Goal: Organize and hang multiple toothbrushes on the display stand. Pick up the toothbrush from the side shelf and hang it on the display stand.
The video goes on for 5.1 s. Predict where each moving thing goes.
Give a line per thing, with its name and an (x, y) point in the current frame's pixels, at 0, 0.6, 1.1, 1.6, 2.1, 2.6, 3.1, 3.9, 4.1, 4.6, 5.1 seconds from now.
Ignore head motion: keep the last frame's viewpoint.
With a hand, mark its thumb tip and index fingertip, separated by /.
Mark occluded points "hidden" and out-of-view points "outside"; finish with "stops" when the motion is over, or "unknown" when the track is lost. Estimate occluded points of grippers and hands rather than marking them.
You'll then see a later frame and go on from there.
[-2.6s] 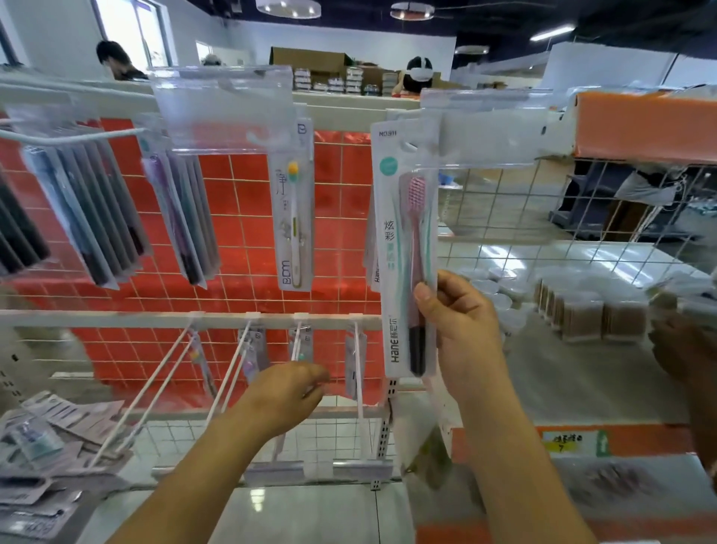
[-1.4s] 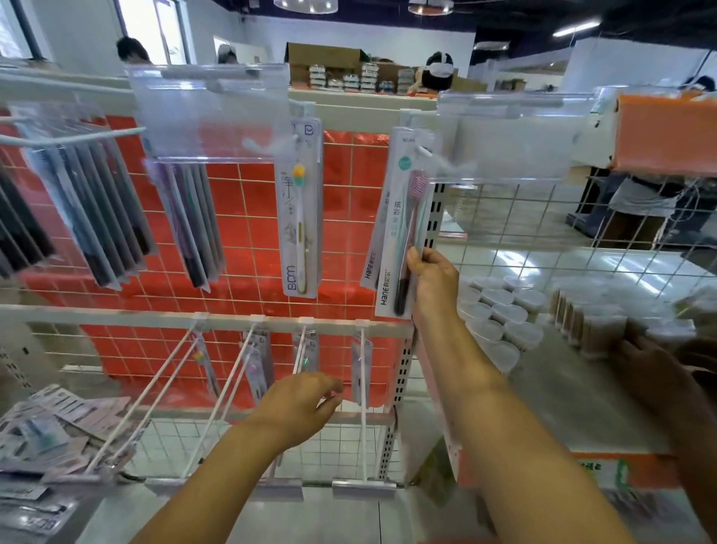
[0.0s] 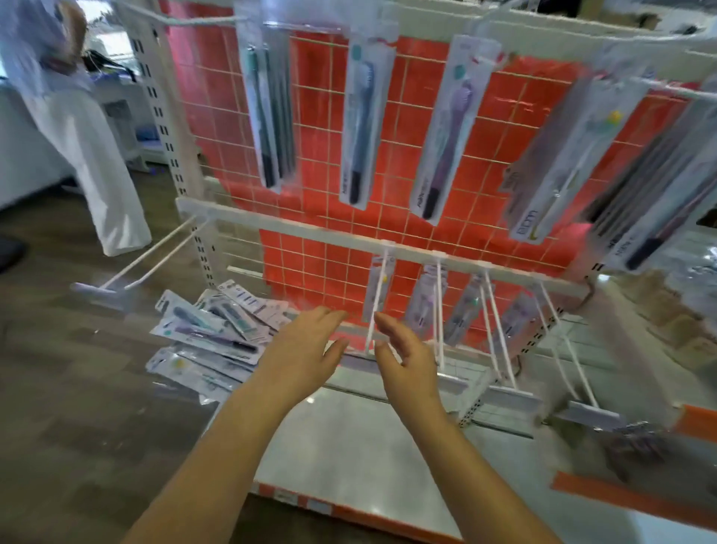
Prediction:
purple Hane toothbrush pack: (208, 335) (208, 335) (208, 335) (208, 335) (201, 338) (202, 336) (202, 339) (206, 333) (208, 333) (209, 325) (216, 321)
blue Hane toothbrush pack: (193, 314) (193, 314) (193, 314) (193, 314) (193, 314) (187, 314) (187, 316) (192, 320) (194, 320) (196, 331) (203, 329)
left hand: (349, 331)/(351, 302) (221, 384)/(230, 361) (154, 438)/(160, 425) (175, 415)/(181, 413) (196, 406)/(200, 402) (209, 403)/(212, 398) (213, 393)/(215, 388) (221, 391)/(224, 386) (224, 387)/(224, 379) (223, 388)/(224, 382) (233, 394)/(233, 389)
right hand: (376, 340)/(369, 310) (243, 396)/(236, 369) (204, 419)/(197, 400) (226, 376)/(221, 365) (220, 358)/(227, 327) (212, 356)/(223, 317) (213, 354)/(221, 319) (221, 352)/(218, 331) (224, 347)/(218, 329) (225, 336)/(219, 322) (232, 336)/(229, 318)

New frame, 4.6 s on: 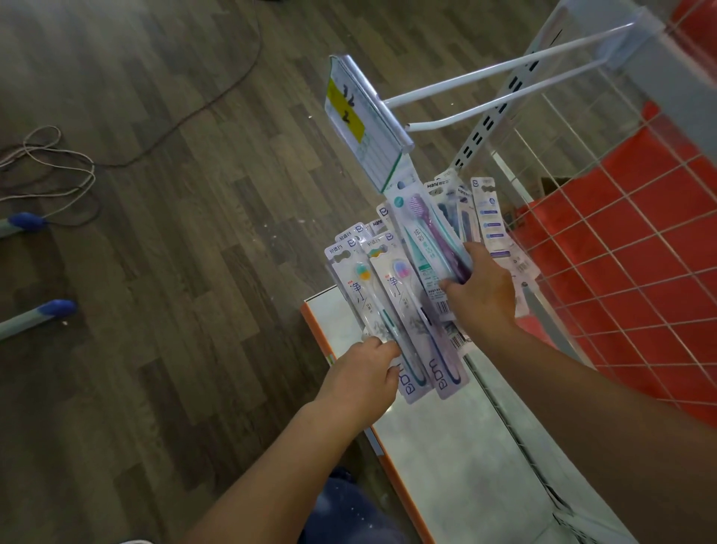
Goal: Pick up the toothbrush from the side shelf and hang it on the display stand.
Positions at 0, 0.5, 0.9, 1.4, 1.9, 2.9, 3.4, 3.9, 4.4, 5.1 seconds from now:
purple Hane toothbrush pack: (437, 240) (450, 246) (465, 255) (472, 267) (480, 257) (476, 288) (500, 460) hidden hidden hidden
blue Hane toothbrush pack: (420, 241) (431, 251) (444, 263) (455, 269) (464, 257) (454, 288) (469, 452) outside hidden hidden
purple and pink BOM toothbrush pack: (417, 314) (417, 314) (417, 314) (431, 325) (426, 312) (406, 293) (390, 279) stops
left hand: (401, 354)/(403, 336) (406, 371)/(407, 355) (414, 378)/(417, 354) (437, 355)/(451, 305) (422, 331)/(430, 293) (427, 353)/(432, 303) (459, 473)/(460, 416) outside/(473, 500) outside unknown
right hand: (447, 276)/(453, 248) (457, 286)/(471, 255) (471, 297)/(484, 262) (480, 310)/(492, 274) (483, 296)/(499, 264) (464, 336)/(492, 306) (451, 478)/(503, 440) outside unknown

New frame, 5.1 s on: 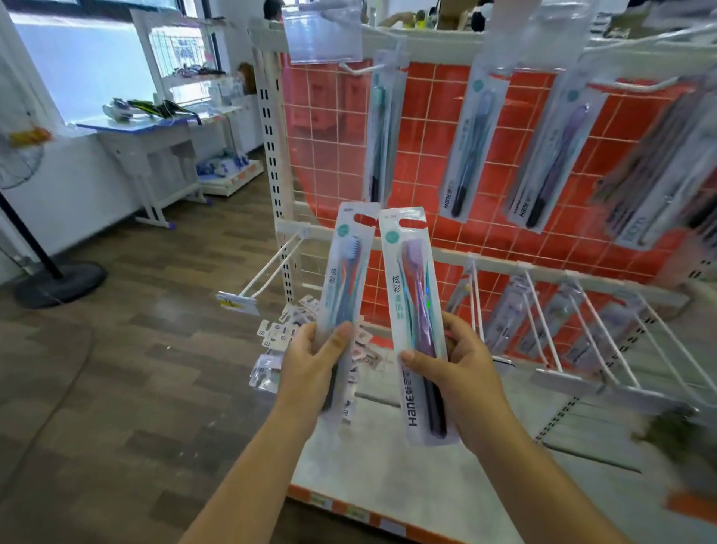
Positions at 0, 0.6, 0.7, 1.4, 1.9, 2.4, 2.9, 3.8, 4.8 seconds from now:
purple Hane toothbrush pack: (418, 325) (507, 345) (518, 345) (568, 285) (592, 258) (587, 239) (616, 247) (631, 162) (581, 147)
blue Hane toothbrush pack: (342, 308) (400, 314) (410, 310) (444, 267) (477, 177) (472, 155) (475, 147) stops
left hand: (360, 318)/(347, 328) (417, 356)/(411, 327) (428, 353)/(420, 325) (457, 300)/(452, 274) (494, 201)/(490, 184) (480, 180)/(466, 176) (477, 240)/(465, 241) (478, 267)/(470, 261) (467, 266)/(457, 263)
right hand: (398, 352)/(417, 313) (472, 372)/(497, 343) (483, 376)/(508, 346) (529, 325)/(548, 294) (549, 306)/(571, 274) (547, 286)/(564, 258) (569, 294)/(587, 265) (592, 206)/(603, 181) (540, 202)/(591, 172)

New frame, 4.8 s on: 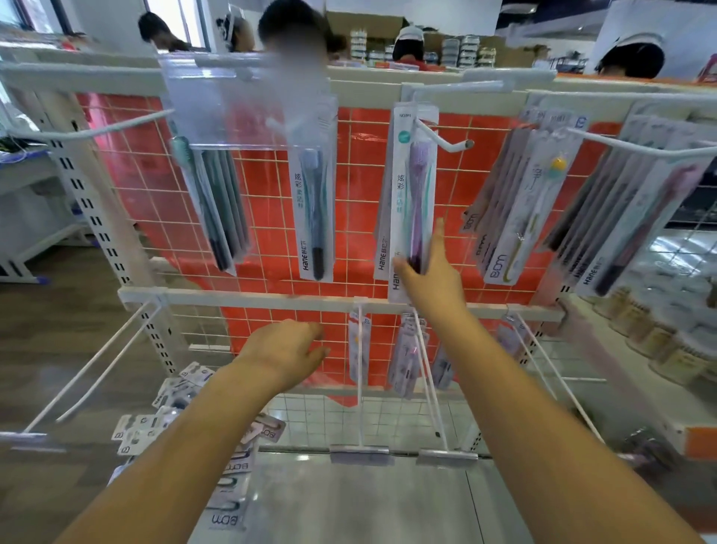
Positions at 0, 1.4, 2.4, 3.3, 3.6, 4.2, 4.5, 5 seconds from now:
green and yellow BOM toothbrush pack: (224, 510) (224, 510) (224, 510) (224, 510) (116, 515) (114, 513) (100, 530) outside
purple and pink BOM toothbrush pack: (143, 486) (143, 486) (143, 486) (173, 475) (176, 470) (176, 472) (179, 476) (174, 487)
left hand: (328, 340)/(322, 331) (185, 488)/(188, 466) outside (205, 528)/(205, 532) (210, 510)/(213, 515) (210, 514)/(210, 514) (202, 527)/(202, 522) outside
right hand: (395, 256)/(442, 216) (218, 484)/(226, 450) (170, 515)/(164, 506) (205, 485)/(193, 461) (210, 475)/(200, 451) (209, 474)/(196, 458) (210, 478)/(203, 468) (204, 493)/(196, 476)

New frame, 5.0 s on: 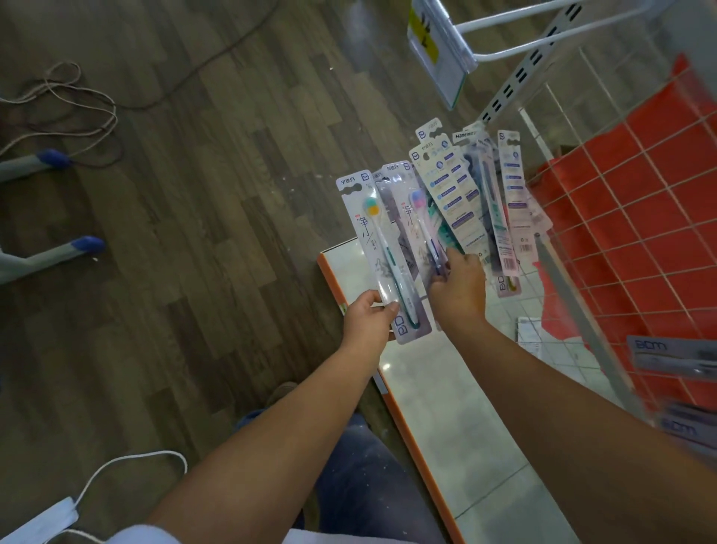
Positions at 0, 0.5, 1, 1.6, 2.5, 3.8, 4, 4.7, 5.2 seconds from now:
green and yellow BOM toothbrush pack: (384, 257) (359, 294) (423, 443) hidden hidden hidden hidden hidden hidden
purple and pink BOM toothbrush pack: (423, 238) (442, 267) (498, 288) (679, 352) hidden hidden hidden outside outside
left hand: (396, 303)/(398, 299) (364, 321)/(371, 321) (389, 348)/(405, 347) (516, 385)/(550, 391) outside outside outside outside outside
right hand: (437, 274)/(442, 251) (444, 305)/(445, 285) (457, 349)/(478, 308) (577, 407)/(581, 363) outside unknown

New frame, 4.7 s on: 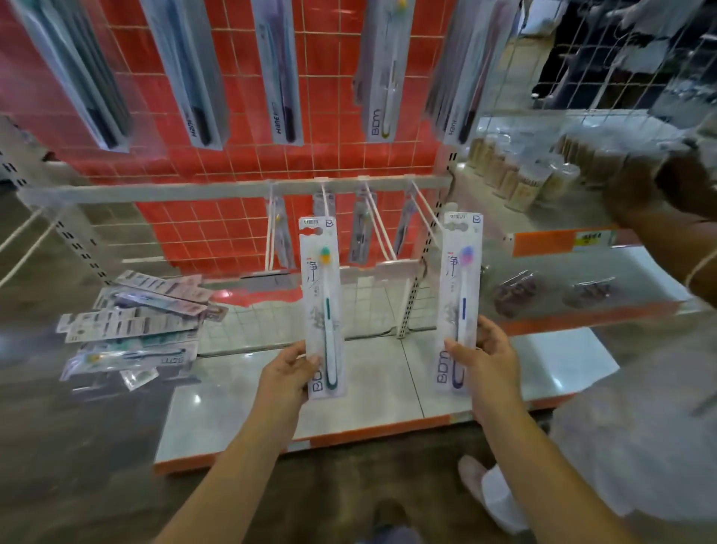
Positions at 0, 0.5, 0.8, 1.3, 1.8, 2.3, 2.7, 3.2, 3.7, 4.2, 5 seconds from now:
green and yellow BOM toothbrush pack: (323, 307) (314, 375) (333, 396) (363, 376) (338, 324) (347, 313) (353, 304) (359, 298) (354, 285) stops
purple and pink BOM toothbrush pack: (459, 302) (419, 354) (412, 374) (416, 364) (381, 336) (387, 334) (402, 316) (425, 299) (408, 253) (403, 249) (403, 249)
left hand: (318, 356)/(323, 344) (309, 422)/(317, 411) (332, 444)/(338, 430) (362, 413)/(365, 405) (340, 354)/(344, 349) (347, 341)/(351, 336) (353, 333)/(355, 326) (358, 330)/(360, 314) (351, 316)/(355, 305) (343, 314)/(347, 305) (348, 320)/(353, 318)
right hand: (445, 341)/(464, 315) (412, 390)/(428, 362) (409, 407)/(420, 378) (416, 388)/(425, 365) (378, 350)/(388, 336) (384, 343)/(395, 331) (396, 327)/(412, 307) (415, 312)/(434, 291) (404, 262)/(419, 241) (401, 266)/(418, 248) (346, 317)/(357, 289)

